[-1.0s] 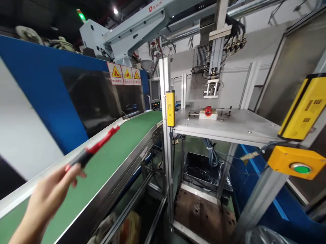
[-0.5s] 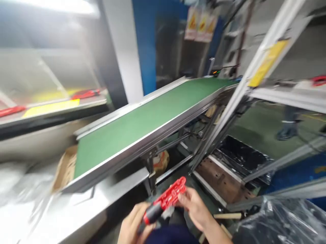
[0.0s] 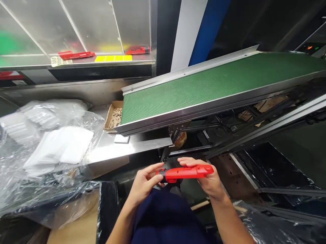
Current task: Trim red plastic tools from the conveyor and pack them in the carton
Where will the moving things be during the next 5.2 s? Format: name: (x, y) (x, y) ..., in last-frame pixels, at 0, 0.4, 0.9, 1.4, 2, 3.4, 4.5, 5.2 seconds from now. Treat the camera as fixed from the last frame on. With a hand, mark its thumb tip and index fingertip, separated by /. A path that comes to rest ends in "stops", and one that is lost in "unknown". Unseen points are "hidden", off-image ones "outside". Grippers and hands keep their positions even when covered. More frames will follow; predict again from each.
red plastic tool housing with black grip: (186, 174) (187, 174) (194, 178) (167, 188) (170, 202) (143, 177) (77, 140) (71, 141)
left hand: (163, 175)/(163, 162) (165, 180)/(162, 166) (175, 179)/(172, 160) (162, 165)/(173, 166) (173, 184)/(185, 185) (145, 162)/(155, 166) (81, 131)/(98, 133) (73, 131)/(90, 133)
right hand: (193, 173)/(184, 163) (197, 190)/(194, 160) (197, 187)/(199, 176) (189, 191)/(186, 178) (179, 192)/(182, 193) (155, 159)/(157, 161) (82, 126)/(88, 129) (85, 128)/(81, 132)

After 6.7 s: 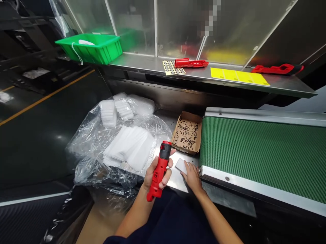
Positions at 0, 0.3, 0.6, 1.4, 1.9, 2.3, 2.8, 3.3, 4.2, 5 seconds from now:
red plastic tool housing with black grip: (159, 171) (165, 165) (163, 159) (173, 194) (184, 193) (174, 180) (163, 164) (175, 164) (183, 175) (174, 181)
white sponge pad: (182, 166) (184, 177) (194, 188) (206, 174) (225, 178) (224, 178) (207, 173) (191, 173) (190, 173) (193, 166)
left hand: (157, 156)/(172, 149) (164, 154)/(170, 144) (167, 158)/(163, 146) (184, 211)/(186, 206) (182, 182)/(184, 180) unknown
right hand: (183, 170)/(182, 161) (183, 180)/(183, 167) (202, 184)/(185, 178) (206, 180)/(196, 155) (215, 185)/(212, 158) (210, 179)/(204, 160) (208, 175)/(201, 153) (191, 187)/(184, 177) (190, 185)/(183, 174) (191, 173)/(185, 164)

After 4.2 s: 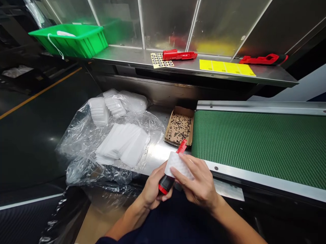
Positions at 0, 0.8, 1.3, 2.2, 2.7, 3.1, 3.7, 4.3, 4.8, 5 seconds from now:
red plastic tool housing with black grip: (172, 169) (164, 176) (134, 170) (172, 171) (173, 198) (175, 177) (180, 169) (176, 164) (171, 167) (173, 169)
white sponge pad: (178, 167) (182, 160) (171, 157) (179, 158) stops
white foam sleeve: hidden hidden hidden hidden (130, 146) (128, 144) (133, 146) (140, 166) (156, 161) (160, 159)
left hand: (168, 163)/(177, 160) (163, 168)/(170, 161) (129, 171)/(140, 160) (170, 188)/(168, 167) (128, 162)/(124, 160) (125, 158)/(126, 160) (124, 149)/(121, 149) (115, 159)/(111, 159) (153, 165)/(148, 165) (163, 166)/(159, 167)
right hand: (179, 178)/(170, 168) (181, 167)/(174, 158) (169, 158)/(168, 153) (167, 169)/(164, 161) (168, 192)/(165, 189) (174, 168)/(166, 168) (179, 163)/(171, 158) (167, 164)/(168, 154) (159, 168)/(163, 162) (161, 169)/(164, 166)

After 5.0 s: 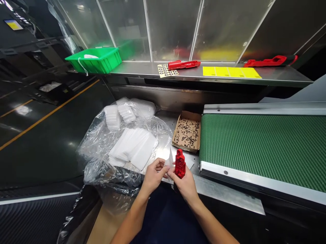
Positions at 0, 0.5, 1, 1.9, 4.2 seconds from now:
red plastic tool housing with black grip: (180, 169) (179, 179) (179, 182) (175, 184) (189, 187)
white foam sleeve: (168, 160) (163, 151) (169, 155) (172, 156) (191, 171)
left hand: (170, 166)/(167, 167) (161, 160)/(163, 161) (170, 162)/(172, 160) (167, 161)/(168, 154) (185, 182)/(181, 180)
right hand: (168, 169)/(171, 167) (172, 174)/(172, 165) (173, 176)/(170, 167) (172, 179)/(167, 169) unknown

